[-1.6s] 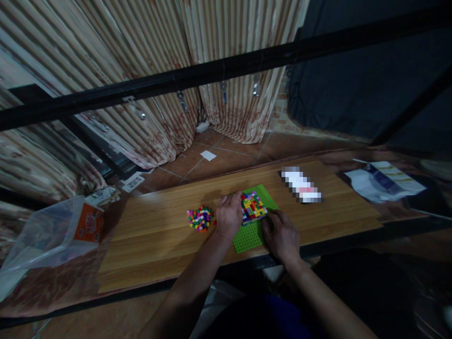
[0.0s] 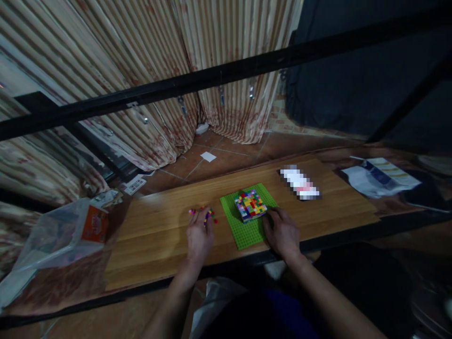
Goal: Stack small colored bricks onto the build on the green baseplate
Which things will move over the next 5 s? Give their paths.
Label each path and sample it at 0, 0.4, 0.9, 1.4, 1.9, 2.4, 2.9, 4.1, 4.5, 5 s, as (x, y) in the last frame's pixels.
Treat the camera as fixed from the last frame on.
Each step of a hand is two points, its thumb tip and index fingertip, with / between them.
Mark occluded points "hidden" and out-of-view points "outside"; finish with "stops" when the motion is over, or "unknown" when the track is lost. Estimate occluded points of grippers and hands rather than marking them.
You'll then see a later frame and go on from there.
small red brick: (215, 220) (215, 220) (215, 220) (215, 222) (219, 223) (226, 214) (232, 205) (238, 199) (239, 200) hidden
left hand: (208, 219)/(211, 209) (206, 229)/(211, 222) (215, 224)/(218, 223) (214, 224)/(217, 223) (220, 222)/(224, 222) (227, 228)/(231, 229) (232, 207)/(235, 203) (236, 202)/(241, 203) (236, 206)/(241, 201) (237, 206)/(242, 202)
right hand: (266, 219)/(265, 213) (266, 219)/(267, 214) (265, 219)/(267, 214) (266, 220)/(266, 214) (266, 220)/(266, 214) (267, 218)/(266, 214) (271, 211)/(267, 209) stops

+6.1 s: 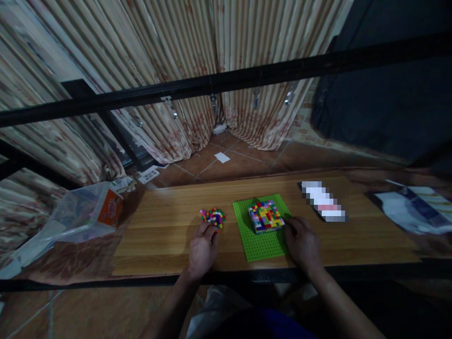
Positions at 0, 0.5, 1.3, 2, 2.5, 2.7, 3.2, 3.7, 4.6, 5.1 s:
small orange brick: hidden (235, 219) (250, 209) (253, 208) (251, 207) (251, 207) (251, 207) (251, 207) hidden hidden
left hand: (215, 234)/(219, 233) (239, 215)/(243, 214) (248, 210)/(251, 208) (249, 213)/(254, 211) (241, 218)/(247, 209) (218, 226)/(224, 219) (220, 232)/(223, 225) (219, 229)/(223, 225) (253, 211)/(256, 211) (255, 207)/(256, 207)

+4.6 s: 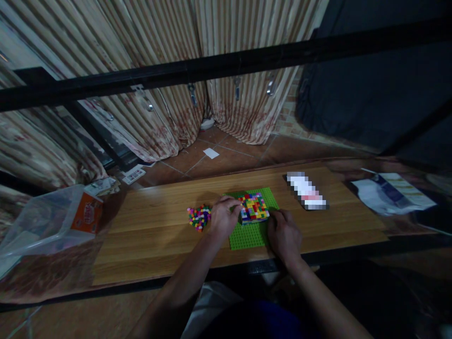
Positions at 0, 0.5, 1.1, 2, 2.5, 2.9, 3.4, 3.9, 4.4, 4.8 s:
small pink brick: hidden hidden hidden hidden hidden hidden (188, 213) (214, 210) (239, 200) (239, 201)
left hand: (240, 206)/(243, 205) (242, 202)/(244, 202) (241, 204)/(243, 204) (240, 208)/(247, 201) (239, 209)/(246, 198) (186, 211)/(194, 202) (187, 212)/(193, 211) (215, 210)/(219, 207) (239, 202)/(243, 203) (239, 203)/(242, 206)

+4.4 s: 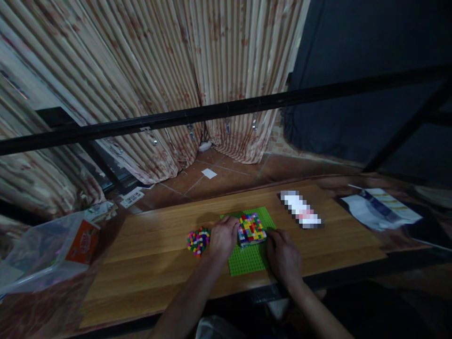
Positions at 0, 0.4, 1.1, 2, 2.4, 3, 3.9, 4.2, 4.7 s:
left hand: (237, 223)/(241, 225) (238, 225)/(241, 227) (234, 228)/(235, 223) (239, 229)/(240, 220) (239, 225)/(241, 220) (236, 224)/(240, 222) (241, 223)/(239, 215) (242, 222)/(241, 216) (236, 228)/(233, 218)

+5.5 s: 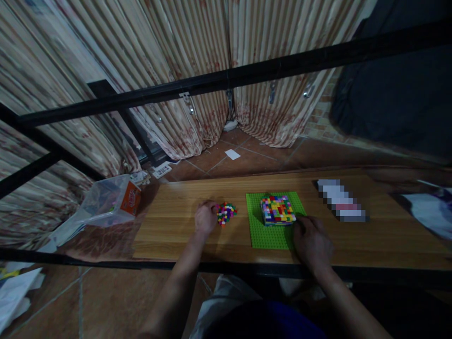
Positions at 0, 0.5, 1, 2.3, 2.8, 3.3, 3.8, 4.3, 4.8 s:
small magenta brick: hidden hidden hidden (230, 209) (241, 203) (261, 200) stops
left hand: (215, 208)/(221, 207) (215, 208)/(219, 209) (218, 205)/(222, 204) (228, 209)/(231, 206) (242, 205)/(244, 203) (259, 202)/(262, 201) (262, 202)/(265, 202) (262, 204)/(263, 199) (262, 197)/(264, 196)

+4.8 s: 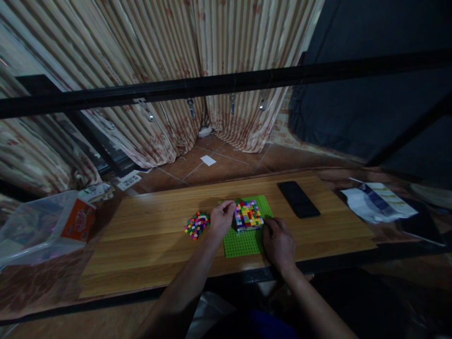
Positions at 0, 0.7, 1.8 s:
left hand: (234, 205)/(236, 204) (224, 206)/(227, 201) (201, 217)/(206, 216)

